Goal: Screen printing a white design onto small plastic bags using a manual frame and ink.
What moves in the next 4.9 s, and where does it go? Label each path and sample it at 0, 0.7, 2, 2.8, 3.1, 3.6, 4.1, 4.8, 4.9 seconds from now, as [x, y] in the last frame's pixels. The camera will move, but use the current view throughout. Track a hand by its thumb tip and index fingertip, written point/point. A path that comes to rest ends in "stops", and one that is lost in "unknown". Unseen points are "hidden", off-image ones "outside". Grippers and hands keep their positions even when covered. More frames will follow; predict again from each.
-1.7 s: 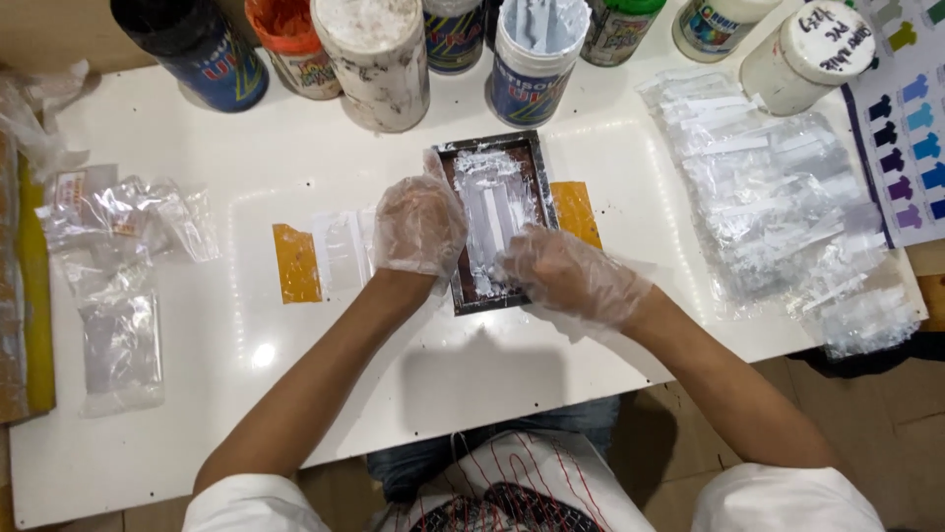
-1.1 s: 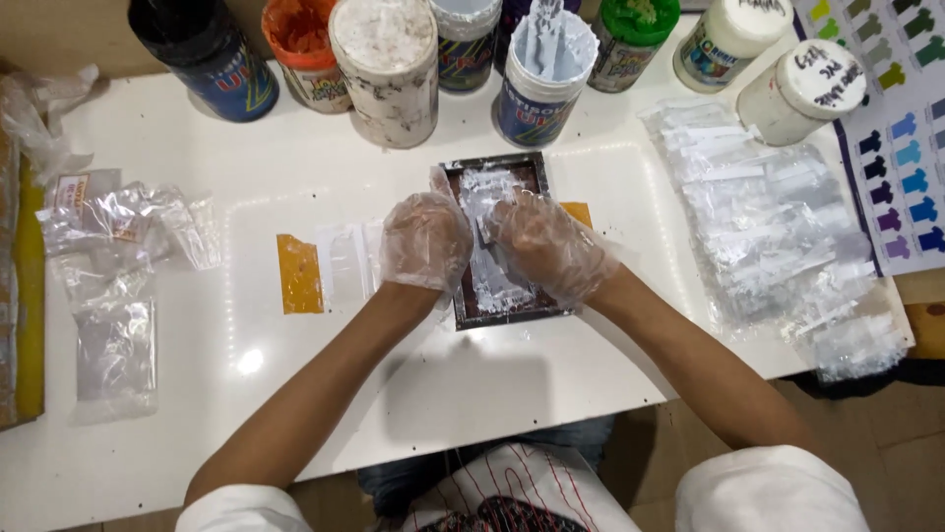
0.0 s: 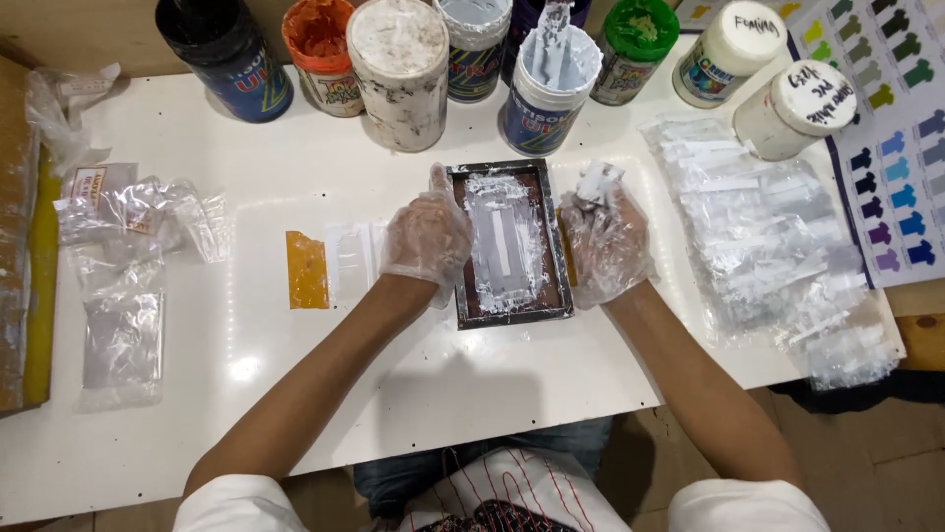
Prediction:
small wooden screen printing frame: [508, 244] [503, 240] [505, 243] [543, 253] [600, 240] [592, 244] [498, 360] [473, 393] [473, 393]
small ink-covered squeegee: [595, 185] [552, 200] [518, 171] [533, 175] [597, 147] [598, 147] [439, 299] [395, 361] [395, 361]
left hand: [450, 217]/[433, 181] [446, 222]/[444, 178] [388, 215]/[374, 214] [425, 274]/[393, 212] [406, 276]/[407, 193] [400, 244]/[385, 182] [271, 165]/[307, 159] [385, 217]/[376, 209] [396, 225]/[388, 227]
right hand: [597, 182]/[566, 176] [541, 180]/[556, 203] [548, 163]/[565, 170] [547, 198]/[581, 214] [611, 172]/[625, 181] [614, 169]/[633, 183] [469, 306]/[466, 294] [468, 238]/[469, 230] [497, 204]/[505, 195]

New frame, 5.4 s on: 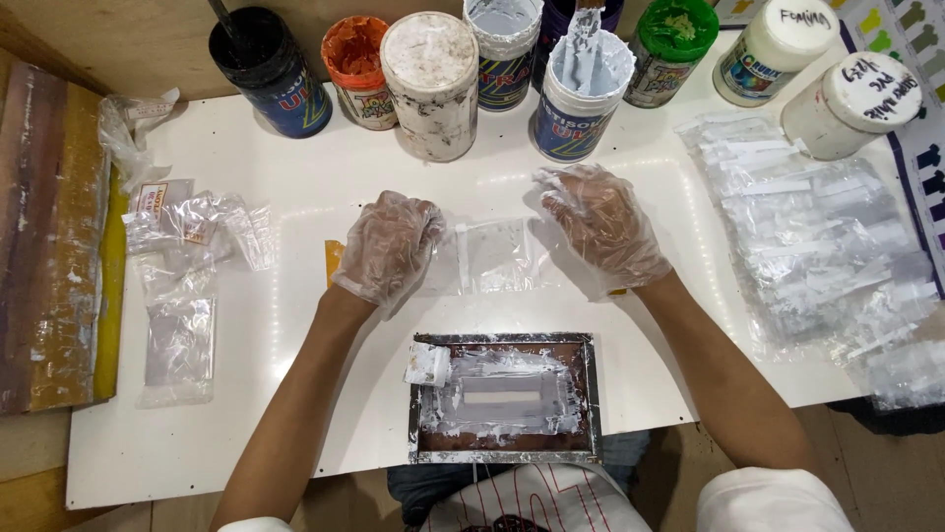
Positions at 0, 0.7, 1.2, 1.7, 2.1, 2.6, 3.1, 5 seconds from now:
clear plastic bag with white printed stripes: [487, 257] [468, 267] [501, 298] [551, 293] [595, 276] [669, 264] [853, 240] [863, 228]
left hand: [440, 232]/[424, 231] [439, 218]/[456, 206] [506, 289]/[549, 269] [518, 218]/[562, 183] [563, 214]/[594, 189] [534, 186]/[574, 135] [741, 148]/[769, 60] [790, 117]/[792, 70]
right hand: [529, 201]/[539, 188] [518, 211]/[513, 221] [548, 173]/[505, 220] [621, 197]/[553, 257] [640, 237]/[594, 239] [715, 216]/[697, 229] [873, 243]/[843, 241] [874, 209]/[884, 210]

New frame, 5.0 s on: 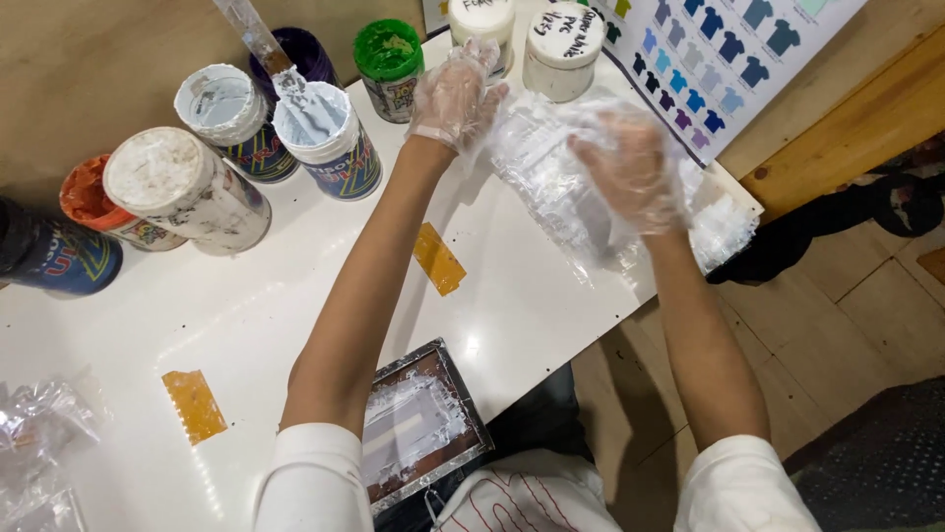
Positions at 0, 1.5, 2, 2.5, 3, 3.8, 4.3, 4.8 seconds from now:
clear unprinted plastic bag: [37, 421] [37, 421] [37, 421] [37, 421] [37, 421] [37, 421] [40, 434] [55, 429]
left hand: [504, 81]/[492, 42] [300, 279]/[323, 277] [267, 274]/[216, 231] [301, 275]/[313, 260] [37, 326]/[96, 222] [145, 306]/[165, 319] outside unknown
right hand: [576, 131]/[586, 127] [206, 151]/[144, 144] [259, 144]/[206, 136] [283, 138]/[233, 124] [309, 121]/[243, 104] [243, 143]/[279, 209] [231, 134]/[254, 176] [237, 127]/[247, 160]

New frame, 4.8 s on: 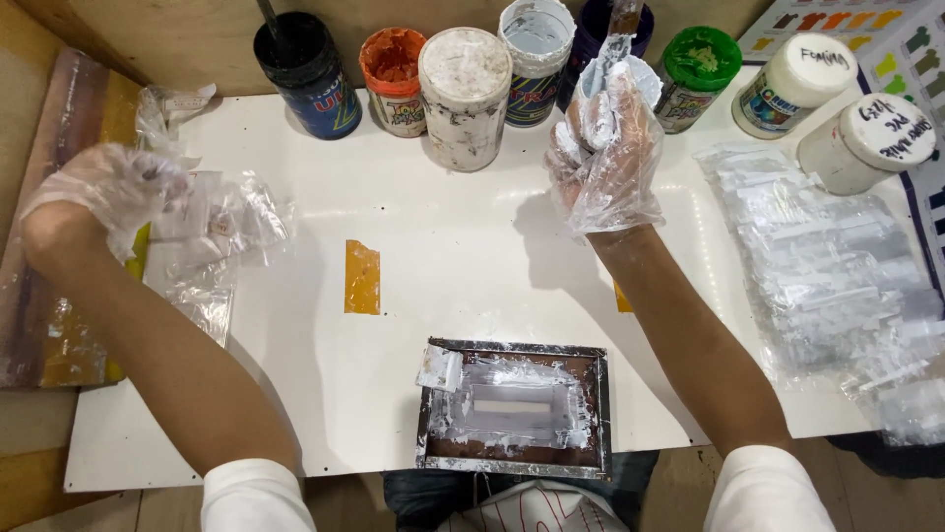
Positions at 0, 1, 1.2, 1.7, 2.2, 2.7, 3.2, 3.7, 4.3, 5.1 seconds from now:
clear unprinted plastic bag: [240, 235] [442, 275] [426, 252] [477, 249] [502, 270] [505, 277] [509, 276] [506, 279] stops
right hand: [616, 69]/[597, 103] [534, 265]/[436, 226] [489, 275]/[457, 255] [579, 273]/[559, 257] [598, 264]/[581, 244] [599, 264]/[594, 249] [625, 244]/[632, 219] [595, 244]/[611, 189] [596, 219]/[612, 200] [605, 223]/[625, 220]

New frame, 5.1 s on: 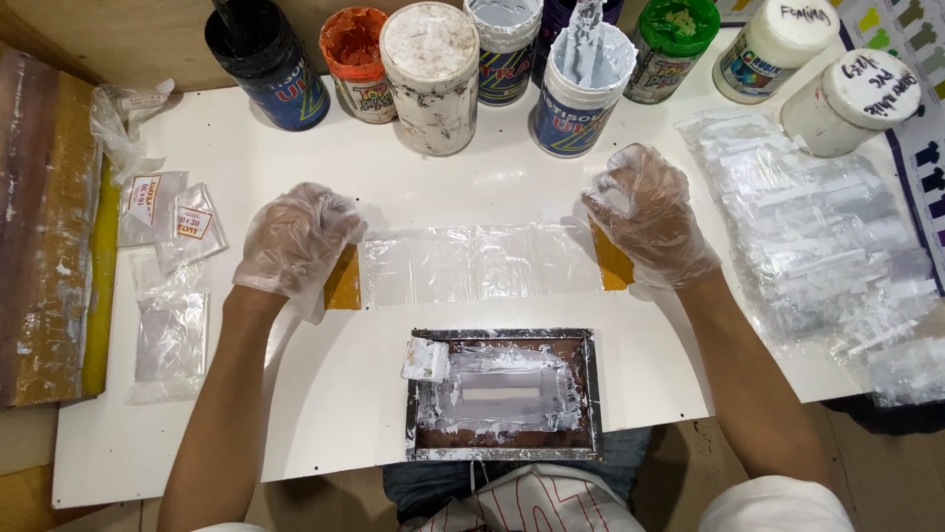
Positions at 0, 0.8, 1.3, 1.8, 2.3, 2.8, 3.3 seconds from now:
small wooden screen printing frame: [503, 393] [503, 393] [503, 393] [503, 391] [513, 326] [514, 232] [498, 219]
small ink-covered squeegee: [425, 359] [423, 363] [495, 313] [574, 216] [597, 205] [548, 213] [524, 216]
left hand: [358, 214]/[351, 222] [386, 212]/[363, 238] [417, 333]/[418, 337] [454, 339]/[413, 343] [430, 293]/[403, 315] [437, 275]/[407, 296] [415, 282]/[427, 269]
right hand: [587, 196]/[607, 191] [406, 346]/[394, 326] [502, 290]/[495, 292] [582, 216]/[584, 230] [620, 194]/[612, 184] [584, 219]/[598, 218] [547, 234]/[553, 214]

